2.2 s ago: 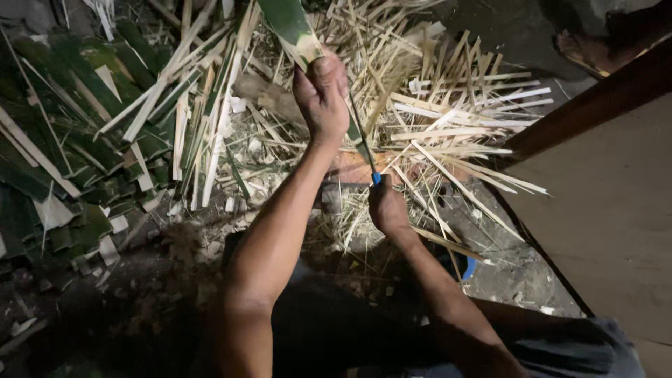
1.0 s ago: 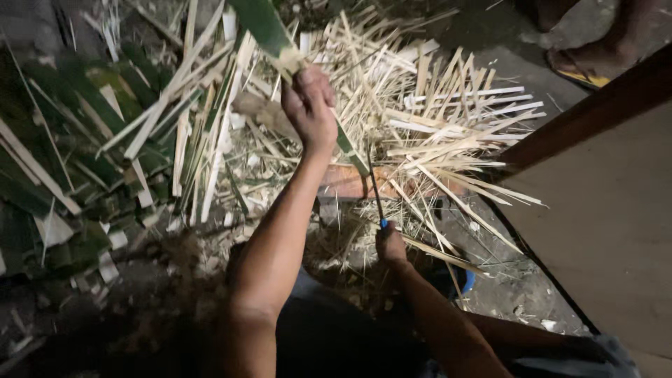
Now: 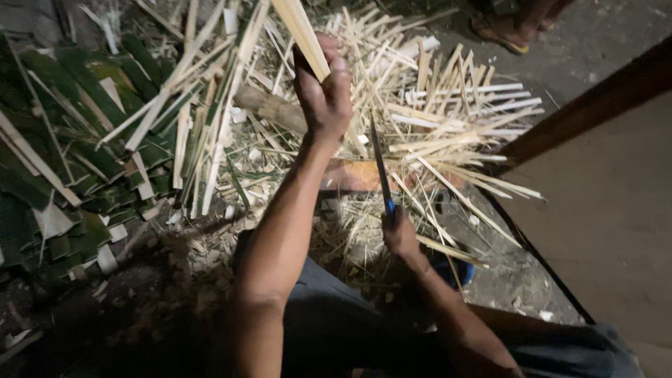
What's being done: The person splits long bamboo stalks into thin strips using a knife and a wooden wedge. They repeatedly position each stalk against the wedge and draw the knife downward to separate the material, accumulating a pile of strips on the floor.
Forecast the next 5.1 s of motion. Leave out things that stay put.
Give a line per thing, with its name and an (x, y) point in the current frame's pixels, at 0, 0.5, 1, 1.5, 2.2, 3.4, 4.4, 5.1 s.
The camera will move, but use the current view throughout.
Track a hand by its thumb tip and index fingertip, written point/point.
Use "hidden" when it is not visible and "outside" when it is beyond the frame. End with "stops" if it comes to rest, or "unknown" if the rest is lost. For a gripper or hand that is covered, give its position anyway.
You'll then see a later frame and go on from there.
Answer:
knife with blue handle: (381, 170) (370, 148) (366, 151) (366, 147) (374, 160) (384, 176) (382, 190) (379, 170)
green bamboo slat: (320, 68) (337, 90) (335, 90) (328, 84) (331, 71) (349, 72) (333, 82) (354, 44)
left hand: (340, 57)/(338, 60) (358, 81)/(350, 89) (352, 81)/(345, 85) (346, 78)/(339, 83) (353, 62)/(341, 43) (375, 55)/(364, 54) (354, 86)/(339, 85) (340, 66)/(335, 48)
right hand: (384, 214)/(393, 214) (373, 178)/(381, 174) (366, 178)/(377, 171) (376, 185)/(384, 181) (382, 203)/(393, 197) (389, 201)/(398, 193) (394, 231)/(399, 221) (388, 213)/(399, 212)

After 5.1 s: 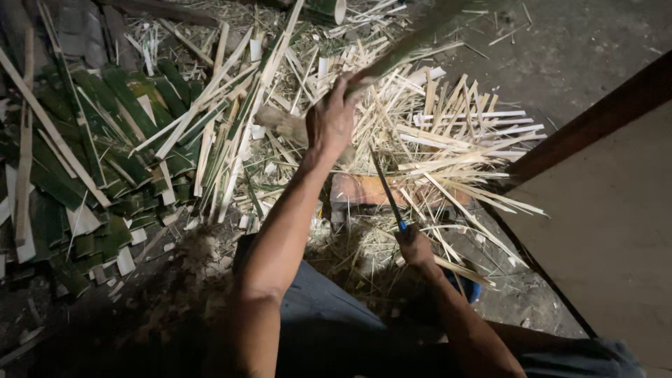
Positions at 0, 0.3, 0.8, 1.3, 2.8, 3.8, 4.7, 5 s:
knife with blue handle: (387, 191) (394, 197) (399, 201) (385, 165) (389, 196) (376, 174) (370, 144) (372, 154)
green bamboo slat: (368, 76) (372, 60) (373, 81) (352, 86) (322, 85) (313, 90) (333, 89) (330, 87)
left hand: (355, 94)/(351, 79) (366, 78)/(361, 65) (371, 95)/(369, 81) (351, 83)/(364, 71) (320, 83)/(323, 70) (313, 81)/(317, 69) (344, 87)/(354, 75) (339, 94)/(348, 98)
right hand: (396, 233)/(406, 233) (396, 237)/(405, 242) (399, 239)/(404, 239) (396, 223)/(399, 212) (388, 229)/(395, 226) (379, 214)/(388, 199) (385, 216)/(389, 198) (378, 210)/(387, 203)

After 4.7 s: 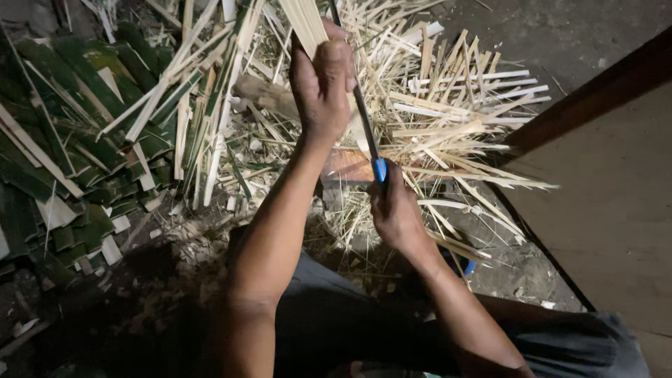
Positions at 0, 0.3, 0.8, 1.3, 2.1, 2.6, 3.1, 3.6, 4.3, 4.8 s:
knife with blue handle: (363, 116) (365, 126) (359, 122) (375, 173) (387, 169) (368, 144) (378, 142) (376, 135) (383, 152) (376, 181)
green bamboo slat: (320, 53) (317, 50) (312, 50) (311, 68) (322, 55) (339, 49) (340, 54) (350, 56) (360, 67) (355, 56)
left hand: (334, 50)/(346, 34) (328, 59)/(339, 63) (315, 53)/(333, 49) (321, 68)/(331, 86) (316, 51)/(331, 33) (349, 45)/(336, 8) (350, 49)/(339, 19) (364, 57)/(341, 18) (364, 67)/(370, 59) (363, 65)/(369, 54)
right hand: (379, 195)/(384, 176) (372, 188)/(381, 181) (372, 190)/(380, 181) (375, 205)/(383, 201) (386, 206)/(396, 198) (372, 178)/(382, 168) (386, 177)/(395, 171) (388, 168)/(397, 157) (384, 193)/(393, 184) (379, 213)/(380, 211)

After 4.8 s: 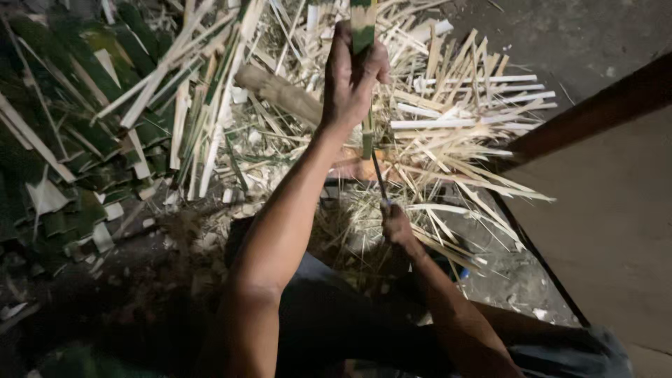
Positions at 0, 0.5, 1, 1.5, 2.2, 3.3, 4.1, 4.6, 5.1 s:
knife with blue handle: (378, 176) (378, 183) (378, 177) (379, 186) (301, 142) (157, 173) (195, 151) (217, 140) (292, 120)
green bamboo slat: (363, 47) (356, 52) (339, 61) (338, 70) (230, 109) hidden hidden hidden hidden
green bamboo slat: hidden hidden hidden hidden hidden (126, 71) (126, 71) (156, 52) (201, 33)
left hand: (371, 57)/(377, 46) (370, 47)/(379, 39) (346, 60)/(356, 62) (350, 92)/(345, 87) (295, 163)/(280, 150) (117, 200)/(110, 203) (167, 163)/(159, 148) (190, 142)/(177, 134) (230, 140)/(229, 149)
right hand: (380, 208)/(381, 207) (383, 204)/(385, 218) (378, 208)/(379, 221) (378, 207)/(372, 213) (333, 190)/(333, 201) (201, 205)/(215, 216) (222, 191)/(229, 194) (232, 181)/(240, 188) (297, 178)/(301, 182)

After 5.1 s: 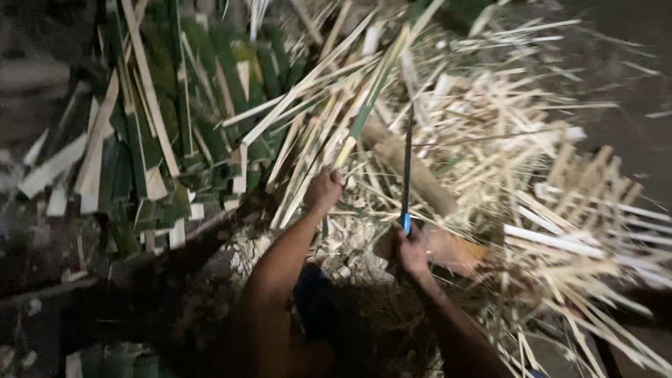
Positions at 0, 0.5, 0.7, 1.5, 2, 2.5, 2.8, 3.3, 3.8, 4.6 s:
knife with blue handle: (407, 170) (458, 230) (501, 275) (525, 179) (499, 211) (483, 203) (512, 214) (472, 211) (456, 193) (480, 198)
green bamboo slat: (378, 84) (470, 123) (501, 150) (513, 149) (520, 154) (523, 160) (548, 156) (520, 150) (506, 147) (499, 152)
left hand: (339, 173)/(333, 179) (464, 104)/(460, 87) (487, 118)/(484, 86) (516, 124)/(519, 98) (498, 143)/(504, 136) (528, 150)/(529, 151) (570, 159)/(562, 151) (515, 135)/(525, 128) (488, 129)/(501, 117) (481, 122)/(487, 121)
right hand: (397, 226)/(398, 230) (450, 278)/(450, 280) (482, 291)/(480, 298) (510, 280)/(512, 262) (495, 256)/(497, 244) (484, 246)/(487, 243) (501, 260)/(516, 250) (471, 245)/(481, 242) (454, 251)/(461, 248) (470, 268)/(477, 268)

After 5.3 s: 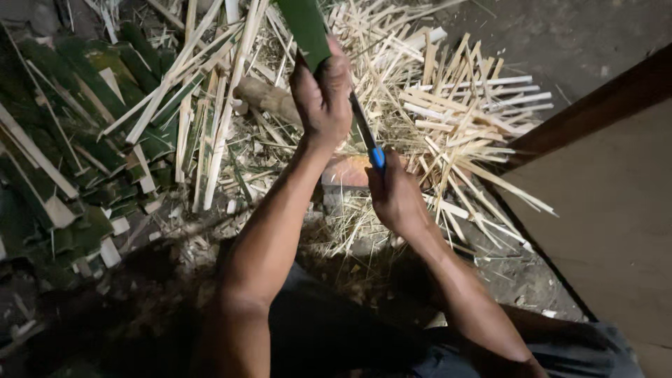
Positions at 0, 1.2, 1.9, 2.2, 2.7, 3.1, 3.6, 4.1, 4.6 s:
knife with blue handle: (363, 124) (380, 177) (361, 126) (362, 131) (346, 118) (361, 141) (374, 153) (364, 124) (384, 171)
green bamboo slat: (318, 61) (277, 67) (321, 61) (322, 63) (305, 70) (314, 78) (317, 67) (314, 63) (311, 70)
left hand: (341, 59)/(346, 73) (300, 53)/(255, 39) (336, 67)/(343, 61) (335, 68)/(344, 58) (327, 78)/(331, 74) (330, 89)/(337, 84) (336, 70)/(340, 67) (322, 70)/(334, 70) (319, 76)/(331, 71)
right hand: (372, 171)/(379, 165) (381, 212)/(391, 208) (371, 174)/(380, 166) (369, 175)/(377, 173) (366, 188)/(377, 176) (366, 190)/(376, 184) (373, 193)/(382, 182) (370, 191)/(378, 180) (387, 205)/(396, 200)

